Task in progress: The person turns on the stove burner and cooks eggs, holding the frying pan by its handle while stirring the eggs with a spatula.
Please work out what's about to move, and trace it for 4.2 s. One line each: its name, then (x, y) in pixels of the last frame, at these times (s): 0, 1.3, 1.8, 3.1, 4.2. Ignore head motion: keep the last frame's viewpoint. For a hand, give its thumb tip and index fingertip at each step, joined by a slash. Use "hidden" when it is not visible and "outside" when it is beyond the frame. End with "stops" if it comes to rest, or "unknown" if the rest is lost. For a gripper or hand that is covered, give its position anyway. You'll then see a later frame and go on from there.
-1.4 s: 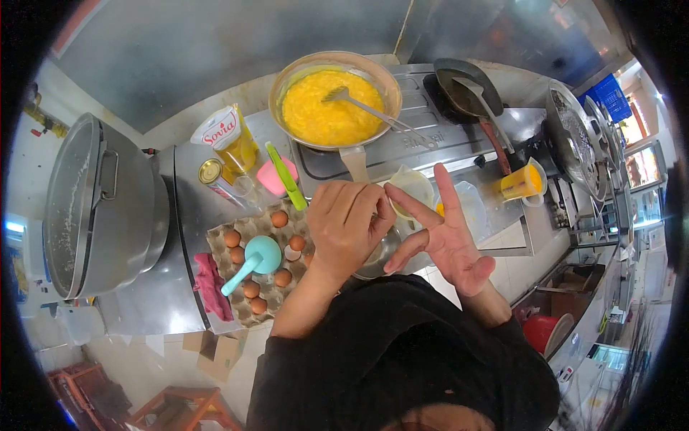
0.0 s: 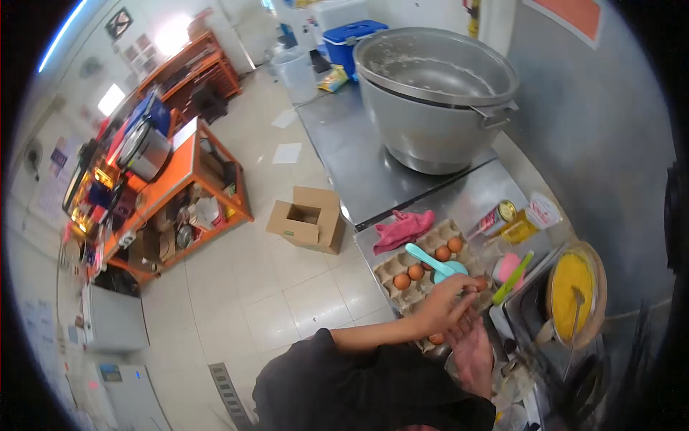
metal slotted spatula: (576, 321) (580, 324) (575, 354) (595, 329) (583, 331)
left hand: (474, 291)/(476, 284) (535, 357)/(531, 363) (543, 350)/(537, 352) (538, 352)/(533, 356) (539, 353)/(533, 358)
right hand: (476, 316)/(463, 301) (569, 372)/(574, 369) (582, 381)/(583, 386) (596, 360)/(596, 369) (578, 358)/(579, 368)

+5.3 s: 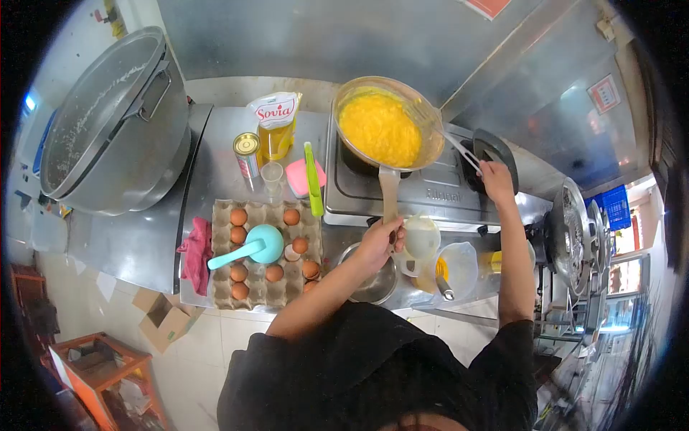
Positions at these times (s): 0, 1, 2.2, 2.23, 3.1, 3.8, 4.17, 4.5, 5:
metal slotted spatula: (454, 143) (432, 151) (440, 153) (439, 153) (428, 155) (425, 153) (427, 153) (422, 161) (417, 164)
right hand: (480, 158)/(480, 172) (459, 181)/(462, 172) (460, 184)/(467, 177) (458, 186)/(465, 178) (453, 183)/(460, 179) (447, 182)/(451, 180) (444, 187)/(449, 185) (446, 186)/(451, 184) (440, 187)/(444, 183)

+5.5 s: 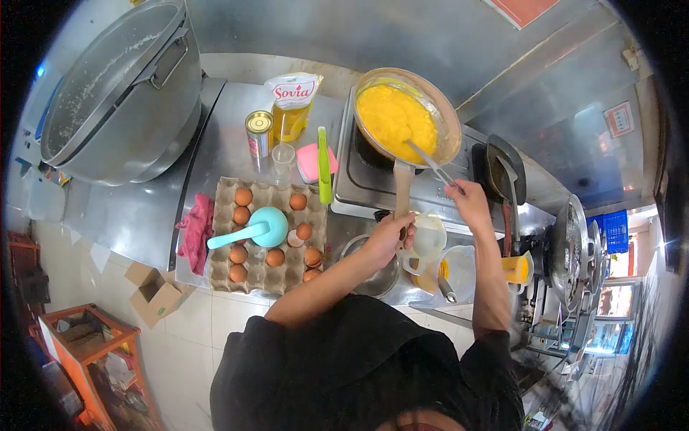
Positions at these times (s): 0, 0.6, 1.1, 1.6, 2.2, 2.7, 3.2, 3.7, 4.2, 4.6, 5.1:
beige frying pan with eggs: (407, 119) (406, 117) (405, 115) (403, 117) (403, 118) (401, 117) (404, 115) (407, 115) (412, 111) (499, 147) (507, 174)
metal slotted spatula: (430, 161) (426, 157) (430, 155) (434, 148) (429, 159) (428, 159) (442, 137) (418, 153) (431, 151) (440, 149) hidden
left hand: (412, 211)/(413, 220) (412, 210)/(413, 219) (412, 210)/(411, 220) (412, 210)/(411, 220) (412, 211)/(411, 220) (413, 211)/(412, 220) (413, 211)/(413, 219) (412, 211)/(411, 219) (414, 213)/(414, 221) (413, 216)/(414, 221) (379, 236)/(383, 244)
right hand: (452, 185)/(455, 183) (451, 182)/(450, 183) (451, 181)/(451, 182) (450, 180)/(452, 179) (447, 183)/(451, 181) (451, 183)/(452, 183) (490, 183)/(493, 172) (433, 203)/(434, 186) (492, 204)/(496, 207) (439, 204)/(440, 200) (472, 295)/(475, 266)

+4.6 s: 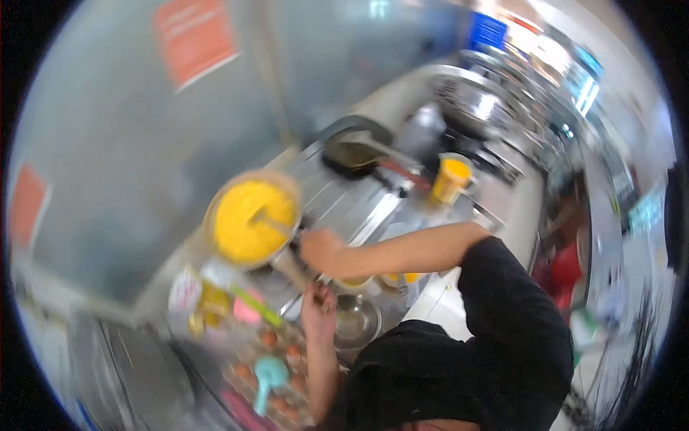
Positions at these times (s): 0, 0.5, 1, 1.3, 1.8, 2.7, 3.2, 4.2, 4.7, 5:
beige frying pan with eggs: (254, 220) (259, 186) (262, 221) stops
left hand: (311, 282)/(317, 283) (319, 309)/(332, 306) (539, 300)/(538, 294) (595, 316)/(593, 328) (512, 333)/(508, 328) unknown
right hand: (319, 251)/(318, 247) (326, 339)/(303, 325) (566, 297)/(578, 268) (533, 380)/(535, 380) unknown

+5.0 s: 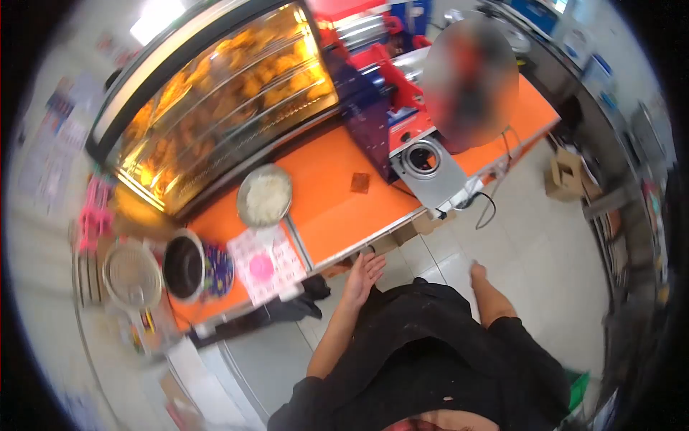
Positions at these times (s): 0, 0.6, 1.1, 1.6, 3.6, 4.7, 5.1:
left hand: (360, 252)/(375, 250) (451, 255)/(454, 263) (452, 306)/(447, 296) (551, 330)/(554, 324) (656, 283)/(654, 287) unknown
right hand: (467, 258)/(470, 265) (455, 340)/(445, 344) (469, 393)/(459, 395) (608, 336)/(602, 330) unknown

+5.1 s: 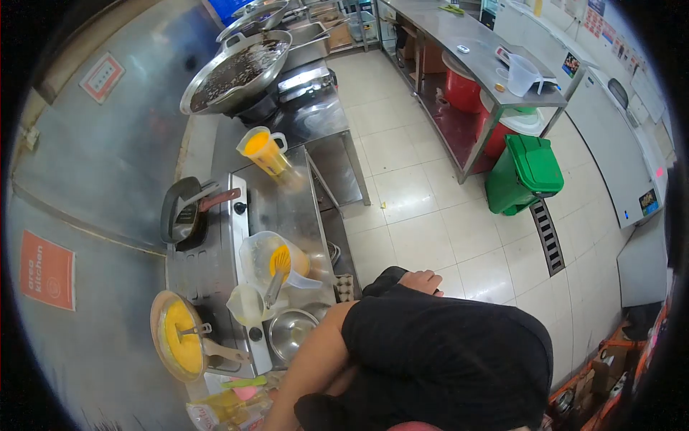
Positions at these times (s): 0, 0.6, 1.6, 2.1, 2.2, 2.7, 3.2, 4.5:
metal slotted spatula: (193, 331) (193, 331) (193, 331) (193, 331) (193, 331) (163, 327) (187, 324) (188, 337)

